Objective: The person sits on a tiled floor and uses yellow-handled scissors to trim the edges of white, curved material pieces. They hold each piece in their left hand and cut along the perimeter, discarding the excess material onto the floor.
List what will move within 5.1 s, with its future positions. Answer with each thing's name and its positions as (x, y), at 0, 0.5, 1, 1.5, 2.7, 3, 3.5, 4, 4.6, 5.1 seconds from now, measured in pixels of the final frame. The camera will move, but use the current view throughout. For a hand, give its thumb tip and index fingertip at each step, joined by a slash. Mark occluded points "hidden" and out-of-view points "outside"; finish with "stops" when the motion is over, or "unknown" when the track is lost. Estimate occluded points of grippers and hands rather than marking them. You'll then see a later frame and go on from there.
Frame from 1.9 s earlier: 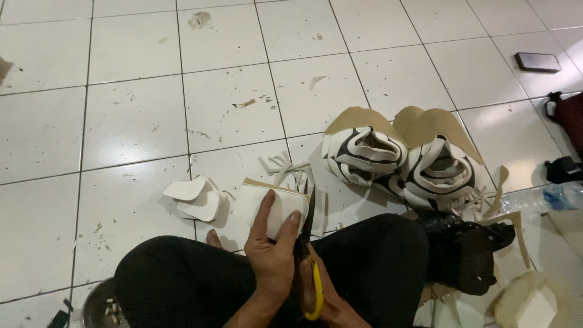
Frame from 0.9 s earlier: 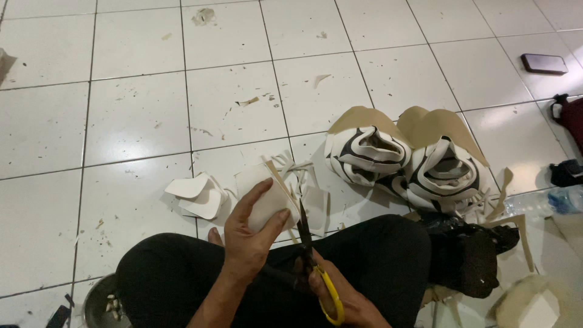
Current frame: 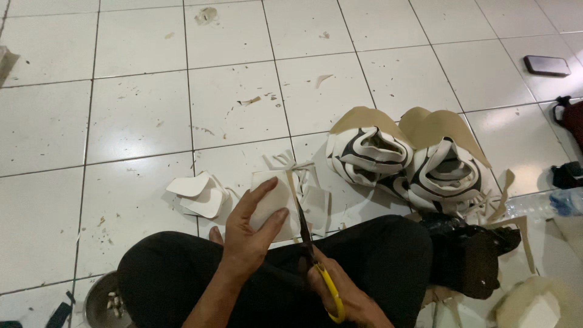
yellow-handled scissors: (312, 256) (317, 251) (325, 241) (321, 237) (315, 234) (325, 231) (338, 219) (349, 224) (346, 222) (337, 218)
white curved piece with tan backing: (277, 205) (286, 214) (290, 221) (281, 214) (184, 198) hidden hidden hidden hidden hidden
white curved piece with tan backing: (317, 210) (317, 210) (317, 210) (317, 210) (317, 210) (317, 210) (317, 210) (317, 210) (286, 199) (291, 200)
stack of white curved pieces: (199, 194) (199, 194) (199, 194) (199, 194) (199, 194) (188, 190) (186, 188) (168, 196) stops
left hand: (286, 217)/(280, 189) (295, 226)/(291, 192) (298, 232)/(289, 195) (291, 227)/(287, 213) (162, 196)/(131, 177) (219, 202)/(216, 183) (228, 214)/(232, 189) (219, 218)/(210, 185) (297, 226)/(300, 214) (281, 199)/(281, 191)
right hand: (304, 269)/(298, 270) (309, 262)/(301, 267) (321, 246)/(314, 266) (313, 242)/(313, 258) (314, 236)/(307, 256) (314, 236)/(311, 252) (325, 225)/(326, 237) (337, 227)/(335, 237) (336, 224)/(333, 238) (326, 228)/(326, 230)

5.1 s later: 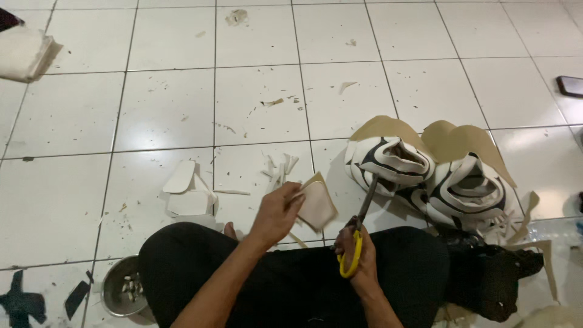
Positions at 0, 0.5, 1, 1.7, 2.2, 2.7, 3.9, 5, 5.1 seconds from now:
yellow-handled scissors: (356, 226) (358, 236) (324, 260) (331, 252) (335, 249) (327, 259) (328, 259) (337, 257) (338, 256)
white curved piece with tan backing: (314, 203) (318, 231) (279, 182) (307, 199) (312, 203) (290, 186) (298, 196) (313, 211) (314, 212)
left hand: (303, 202)/(303, 194) (326, 253)/(324, 237) (292, 201)/(287, 190) (323, 209)/(313, 196) (326, 214)/(320, 201) (303, 210)/(299, 195) (310, 220)/(309, 211) (315, 227)/(306, 197) (315, 228)/(307, 198)
right hand: (345, 234)/(344, 236) (334, 244)/(335, 243) (323, 277)/(305, 259) (326, 262)/(305, 249) (331, 259)/(311, 230) (315, 273)/(312, 266) (320, 269)/(318, 282) (328, 263)/(313, 243) (328, 259)/(315, 261)

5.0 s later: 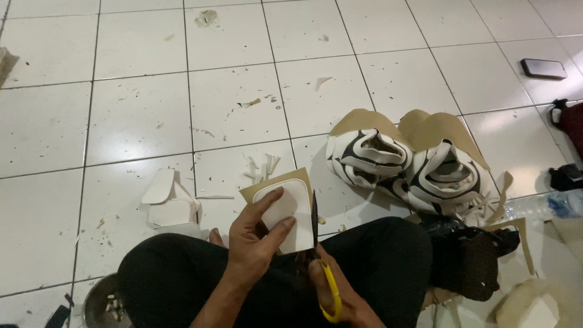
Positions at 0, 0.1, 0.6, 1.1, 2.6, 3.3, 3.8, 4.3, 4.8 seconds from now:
yellow-handled scissors: (317, 254) (319, 253) (318, 252) (323, 248) (328, 259) (328, 264) (326, 263) (331, 248) (330, 242)
white curved piece with tan backing: (284, 211) (286, 212) (285, 221) (288, 228) (269, 228) (274, 238) (281, 250) (274, 201) (296, 246)
left hand: (292, 227)/(281, 197) (292, 228)/(281, 197) (289, 232)/(286, 204) (289, 238)/(292, 211) (264, 239)/(283, 220) (268, 248)/(292, 232) (272, 261)/(304, 248) (263, 209)/(255, 187) (305, 267)/(311, 248)
right hand: (308, 261)/(294, 242) (308, 257)/(297, 260) (308, 262)/(293, 240) (318, 258)/(310, 267) (324, 278)/(328, 288) (322, 278)/(323, 288) (321, 280)/(311, 259) (326, 259)/(319, 270) (311, 254)/(310, 246)

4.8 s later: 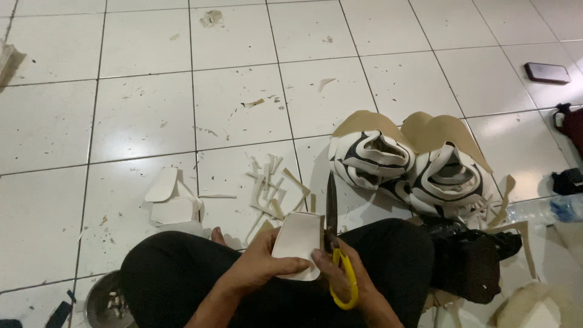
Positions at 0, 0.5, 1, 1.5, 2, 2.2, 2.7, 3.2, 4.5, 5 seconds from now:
yellow-handled scissors: (332, 242) (312, 260) (319, 257) (320, 259) (311, 260) (313, 259) (314, 259) (314, 257) (340, 230) (336, 229)
white curved piece with tan backing: (298, 245) (272, 215) (277, 220) (269, 208) (270, 202) (275, 207) (278, 212) (281, 215) (165, 201) (165, 201)
left hand: (308, 266)/(313, 248) (289, 224)/(274, 203) (298, 226)/(287, 208) (286, 219)/(278, 211) (284, 220)/(264, 189) (291, 224)/(278, 198) (296, 229)/(286, 203) (295, 229)/(284, 200) (213, 218)/(199, 185) (267, 241)/(287, 190)
right hand: (313, 254)/(312, 246) (308, 279)/(289, 248) (314, 272)/(295, 263) (315, 272)/(317, 285) (307, 281)/(297, 259) (306, 277)/(296, 275) (310, 272)/(299, 273) (304, 272)/(294, 269) (334, 231)/(327, 250) (332, 231)/(327, 247)

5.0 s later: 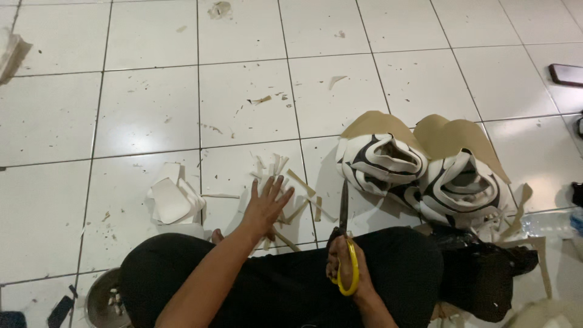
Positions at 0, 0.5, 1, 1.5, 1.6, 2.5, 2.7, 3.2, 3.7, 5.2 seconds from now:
yellow-handled scissors: (343, 237) (332, 213) (336, 198) (341, 197) stops
white curved piece with tan backing: (169, 200) (169, 200) (169, 200) (169, 200) (169, 200) (177, 201) (180, 201) (183, 203) (174, 203) hidden
stack of white curved pieces: (174, 196) (174, 196) (174, 196) (174, 196) (174, 196) (183, 198) (187, 198) (188, 199) (175, 197) (62, 296)
bunch of trimmed scrap strips: (278, 193) (290, 202) (293, 226) (327, 234) (315, 246) outside (555, 251) hidden hidden hidden
white and black shoe upper: (383, 151) (383, 151) (383, 151) (383, 151) (383, 151) (383, 151) (383, 151) (383, 151) (374, 152) (360, 131)
left hand: (272, 245)/(293, 193) (295, 243)/(295, 203) (279, 230)/(279, 236) (326, 246)/(326, 233) (330, 267)/(326, 235) (188, 208)/(162, 186) (192, 210)/(160, 180) (191, 211)/(172, 193) (175, 209)/(159, 194) (54, 261)/(24, 258)
right hand: (339, 241)/(333, 257) (329, 220)/(322, 224) (336, 216)/(348, 211) (335, 215)/(316, 218) (323, 226)/(314, 226) (582, 235)/outside (552, 243)/(560, 244) (436, 196)/(456, 171) (392, 187)/(404, 175) (381, 156)/(384, 161)

